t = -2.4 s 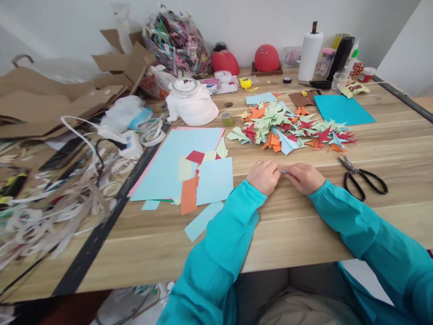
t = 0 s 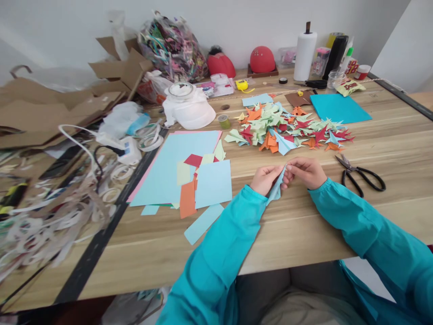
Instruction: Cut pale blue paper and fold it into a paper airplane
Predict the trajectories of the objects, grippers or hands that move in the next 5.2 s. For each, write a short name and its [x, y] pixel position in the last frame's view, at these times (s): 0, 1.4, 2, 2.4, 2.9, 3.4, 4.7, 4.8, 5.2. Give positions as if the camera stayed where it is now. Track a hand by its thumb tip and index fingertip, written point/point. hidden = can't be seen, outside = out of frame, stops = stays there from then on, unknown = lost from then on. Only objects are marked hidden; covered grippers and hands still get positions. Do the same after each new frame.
left hand: [287, 165]/[288, 175] [290, 168]/[288, 178] [290, 171]/[288, 178] [291, 171]/[288, 178] [292, 174]/[288, 176] [288, 168]/[286, 174] [294, 176]/[288, 179] stops

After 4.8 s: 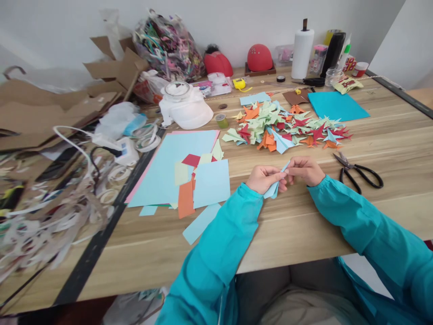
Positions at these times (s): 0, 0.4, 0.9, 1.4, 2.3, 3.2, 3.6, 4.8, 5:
pale blue folded paper airplane: [275, 185] [273, 186] [272, 186] [271, 186] [277, 168] [280, 168] stops
left hand: [292, 175]/[286, 177] [291, 174]/[285, 176] [291, 175]/[284, 178] [288, 174]/[282, 177] [276, 170]/[278, 171] [273, 174]/[275, 172] [273, 175]/[275, 175] [274, 175]/[275, 174] [275, 177]/[275, 178]
right hand: [284, 171]/[288, 173] [284, 170]/[285, 174] [285, 170]/[285, 171] [286, 168]/[286, 167] [281, 171]/[277, 164] [284, 169]/[287, 174] [286, 170]/[287, 174] [283, 172]/[285, 174] [284, 174]/[286, 177]

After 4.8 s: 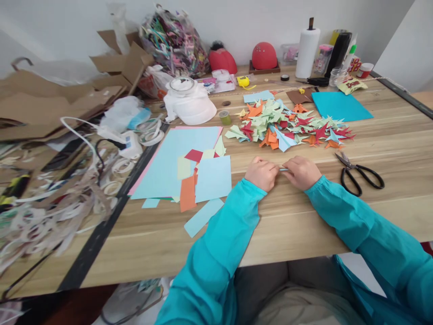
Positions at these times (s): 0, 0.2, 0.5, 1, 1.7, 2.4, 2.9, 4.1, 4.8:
right hand: [284, 170]/[286, 172] [285, 172]/[287, 175] [285, 171]/[286, 173] [286, 170]/[287, 173] [284, 169]/[284, 170] [283, 168]/[282, 163] [282, 170]/[282, 168] stops

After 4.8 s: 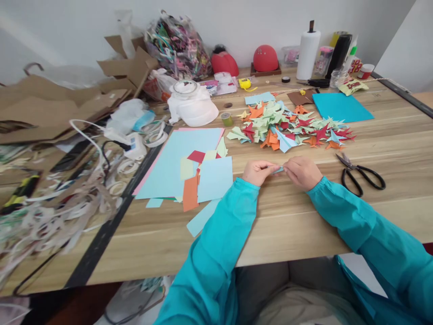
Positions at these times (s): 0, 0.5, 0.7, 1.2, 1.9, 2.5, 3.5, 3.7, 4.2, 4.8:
left hand: [281, 167]/[279, 169] [279, 162]/[280, 169] [285, 172]/[281, 170] [281, 165]/[278, 173] [285, 169]/[279, 169] [277, 161]/[282, 169] [282, 166]/[281, 169] [280, 164]/[281, 170] [272, 157]/[277, 163] [283, 168]/[278, 159]

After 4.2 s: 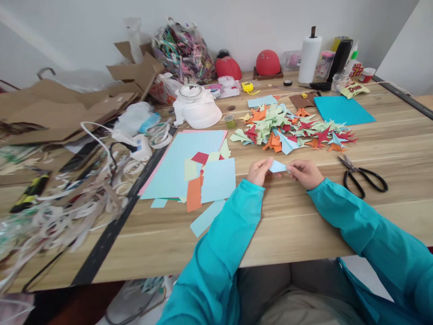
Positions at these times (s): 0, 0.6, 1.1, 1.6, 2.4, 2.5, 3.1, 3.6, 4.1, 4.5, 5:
pale blue folded paper airplane: [278, 167] [277, 165] [281, 164] [279, 170] [282, 164] [282, 163] [283, 162] stops
left hand: [275, 158]/[280, 165] [286, 169]/[281, 160] [278, 160]/[276, 150] [288, 175]/[287, 166] [284, 171]/[282, 158] [283, 170]/[282, 161] [287, 171]/[285, 163] stops
right hand: [285, 168]/[286, 173] [286, 166]/[288, 174] [288, 164]/[289, 170] [286, 168]/[287, 175] [293, 161]/[292, 159] [294, 159]/[293, 155] [288, 164]/[281, 157] [288, 164]/[283, 158] stops

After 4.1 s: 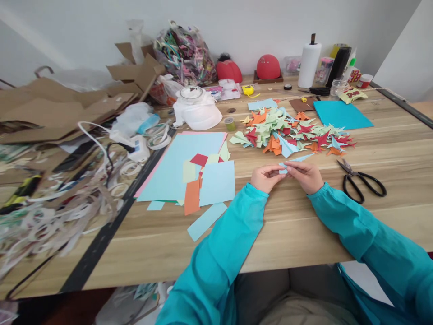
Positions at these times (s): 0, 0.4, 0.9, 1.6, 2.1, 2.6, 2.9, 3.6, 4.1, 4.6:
left hand: [288, 176]/[285, 169] [287, 175]/[284, 168] [286, 174]/[284, 168] [287, 175]/[285, 172] [288, 175]/[283, 172] [287, 173]/[280, 173] [287, 173]/[279, 173] [283, 168]/[277, 172] [286, 173]/[276, 171] [286, 171]/[277, 169]

